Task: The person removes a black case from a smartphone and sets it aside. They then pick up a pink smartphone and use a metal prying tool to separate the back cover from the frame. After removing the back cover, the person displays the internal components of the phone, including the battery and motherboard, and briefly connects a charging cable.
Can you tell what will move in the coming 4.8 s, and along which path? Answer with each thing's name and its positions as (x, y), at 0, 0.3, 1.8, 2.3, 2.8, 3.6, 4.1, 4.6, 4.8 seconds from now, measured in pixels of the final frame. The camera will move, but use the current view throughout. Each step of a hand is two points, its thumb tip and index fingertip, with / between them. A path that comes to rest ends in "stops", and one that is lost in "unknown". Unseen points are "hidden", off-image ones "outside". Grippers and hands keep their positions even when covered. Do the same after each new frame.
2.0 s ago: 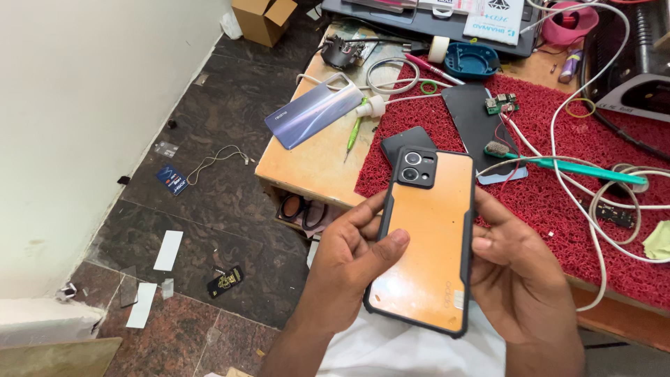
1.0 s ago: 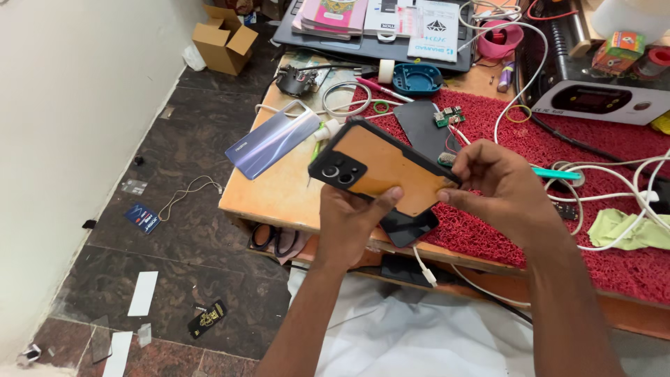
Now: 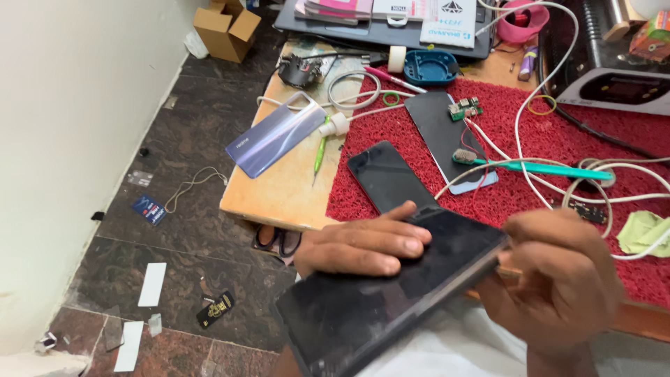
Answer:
orange smartphone in black-edged case: (393, 288) (412, 286) (418, 291) (457, 287) (485, 270) (523, 72) (505, 80) (513, 56) (489, 53)
left hand: (365, 297)/(387, 262) (360, 290)/(383, 278) (325, 309)/(362, 300) (376, 306)/(377, 299) (374, 289)/(426, 258) (503, 69)/(523, 39) (505, 91)/(508, 62) (508, 69)/(520, 44) (488, 71)/(498, 29)
right hand: (466, 254)/(515, 246) (478, 280)/(538, 281) unknown

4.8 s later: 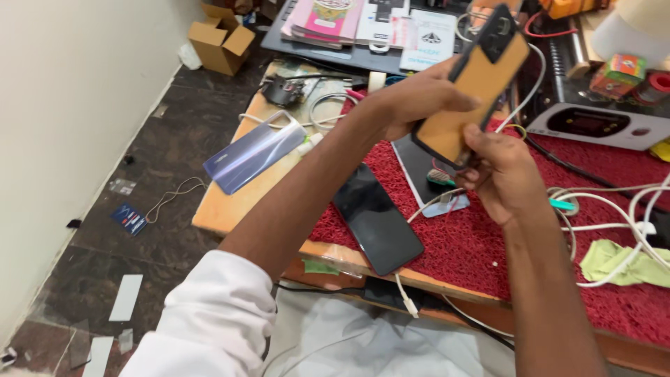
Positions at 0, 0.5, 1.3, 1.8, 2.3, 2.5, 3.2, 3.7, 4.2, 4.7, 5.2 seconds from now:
orange smartphone in black-edged case: (471, 87) (435, 87) (366, 125) (368, 145) (386, 169) (394, 183) (404, 175) (412, 160) (324, 184) (398, 194) outside
small silvery scrap: hidden hidden hidden hidden (457, 238) (474, 215) hidden hidden hidden hidden hidden
left hand: (469, 104)/(481, 64) (441, 90)/(437, 66) (376, 129)/(374, 110) (375, 151)/(384, 129) (394, 177)/(399, 150) (402, 187)/(404, 162) (420, 178)/(430, 160) (421, 154)/(437, 136) (326, 175)/(344, 156) (376, 166)/(399, 163) (351, 175)/(343, 163)
right hand: (473, 129)/(467, 151) (462, 173)/(469, 170) (449, 217)/(453, 213) (450, 252)/(456, 253) (461, 246)/(469, 239) (484, 222)/(481, 209) (440, 230)/(437, 254) (494, 208)/(487, 208) outside (429, 210)/(410, 199) (402, 3)/outside

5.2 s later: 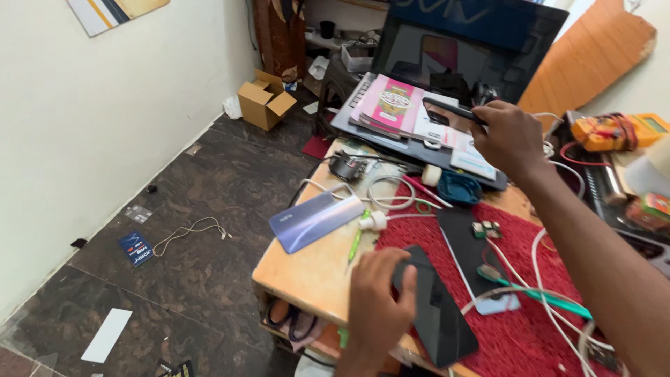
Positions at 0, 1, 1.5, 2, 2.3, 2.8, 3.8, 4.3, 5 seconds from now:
orange smartphone in black-edged case: (456, 111) (433, 124) stops
pink-purple smartphone: (434, 306) (434, 306) (434, 306) (434, 306) (434, 306) (434, 306) (434, 306) (434, 306) (505, 343)
dark flat phone panel: (473, 254) (478, 245) (483, 247) (485, 262) stops
teal toothbrush: (536, 294) (601, 327) (575, 314) (579, 326) stops
left hand: (413, 271)/(406, 257) (423, 281)/(421, 272) (423, 281)/(423, 276) (407, 288)/(409, 280) (361, 288)/(359, 283) (376, 287)/(375, 281) (383, 284)/(381, 277) (386, 285)/(384, 279) (437, 308)/(421, 268)
right hand: (471, 125)/(472, 113) (488, 288)/(514, 243) (517, 304)/(548, 253) outside outside outside outside outside (520, 374)/(507, 366)

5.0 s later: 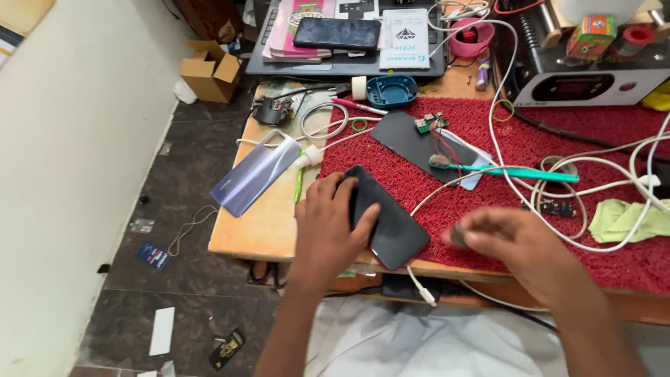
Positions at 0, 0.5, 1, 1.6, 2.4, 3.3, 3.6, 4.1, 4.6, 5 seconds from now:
pink-purple smartphone: (383, 217) (380, 212) (331, 230) (394, 225) (443, 286) (436, 292) (436, 303) (434, 295) (436, 294) (440, 304)
thin metal prying blade: (457, 237) (427, 226) (395, 214) (449, 218) (540, 245) (520, 232) (533, 228) (512, 237) (505, 235) (551, 225)
left hand: (377, 208)/(352, 180) (372, 174)/(341, 150) (301, 208)/(277, 183) (361, 207)/(365, 176) (439, 294)/(428, 226) (442, 288)/(435, 244) (437, 297)/(439, 241) (438, 286)/(436, 238) (442, 288)/(439, 242) (439, 285)/(447, 237)
right hand: (472, 232)/(461, 230) (462, 175)/(460, 167) (409, 213)/(408, 208) (445, 227)/(447, 217) (532, 243)/(550, 235) (508, 235)/(510, 218) (537, 237)/(518, 231) (502, 242)/(509, 224) (506, 251)/(516, 243) (554, 245)/(551, 235)

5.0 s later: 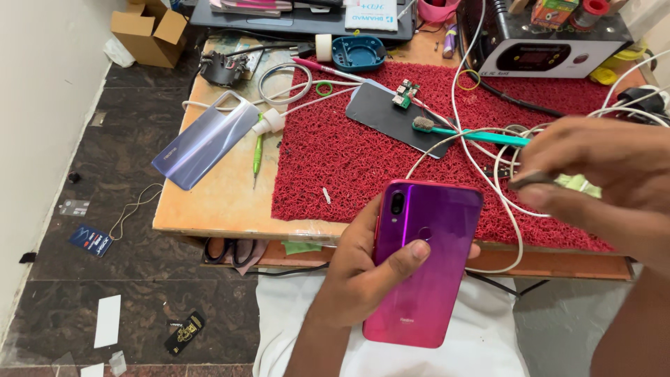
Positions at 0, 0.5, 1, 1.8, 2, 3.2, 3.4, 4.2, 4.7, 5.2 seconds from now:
pink-purple smartphone: (423, 264) (406, 255) (402, 243) (405, 243) (400, 238) (409, 268) (417, 277) stops
thin metal prying blade: (532, 180) (524, 207) (499, 199) (509, 241) (484, 200) (491, 187) (505, 189) (503, 197) (477, 202) (482, 206)
left hand: (422, 245)/(428, 197) (409, 228)/(411, 189) (410, 220)/(405, 188) (408, 224)/(406, 184) (408, 220)/(403, 178) (409, 243)/(408, 170) (418, 257)/(415, 176) (421, 259)/(421, 185) (435, 262)/(433, 196) (435, 261)/(441, 198)
right hand: (534, 200)/(531, 190) (530, 218)/(520, 188) (456, 210)/(477, 213) (491, 235)/(451, 232) (479, 203)/(442, 200) (495, 195)/(494, 171) (501, 193)/(496, 170) (494, 200)/(492, 179) (490, 213)/(482, 191) (497, 221)/(489, 201)

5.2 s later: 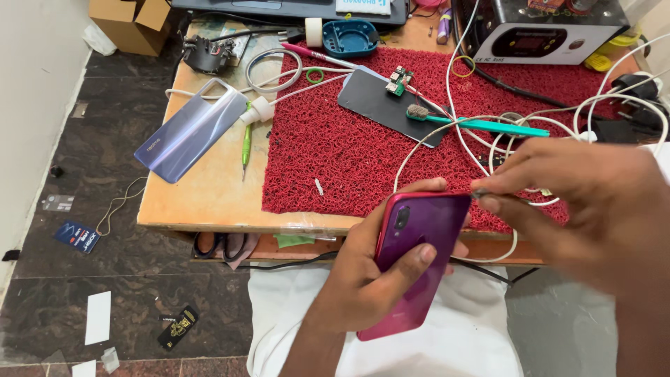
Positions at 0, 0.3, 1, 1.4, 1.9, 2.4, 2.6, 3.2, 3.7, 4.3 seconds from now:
pink-purple smartphone: (412, 265) (413, 266) (418, 272) (420, 269) (428, 284) (431, 302) (430, 322) outside outside outside
thin metal prying blade: (479, 194) (484, 205) (494, 218) (500, 226) (506, 234) (500, 261) (502, 267) (450, 343) (449, 335) (449, 358)
left hand: (432, 251)/(437, 186) (436, 256)/(444, 193) (433, 265)/(455, 202) (444, 261)/(455, 205) (451, 278)/(470, 224) (455, 295)/(475, 245) (448, 310)/(472, 260) (422, 376)/(435, 333) outside/(425, 315) outside/(438, 346)
right hand: (495, 208)/(487, 188) (499, 218)/(485, 200) (509, 226)/(491, 222) (499, 232)/(490, 210) (510, 248)/(492, 242) (512, 274)/(493, 267) (504, 276)/(490, 268) (466, 352)/(469, 348) (454, 334)/(455, 334) (453, 346)/(450, 357)

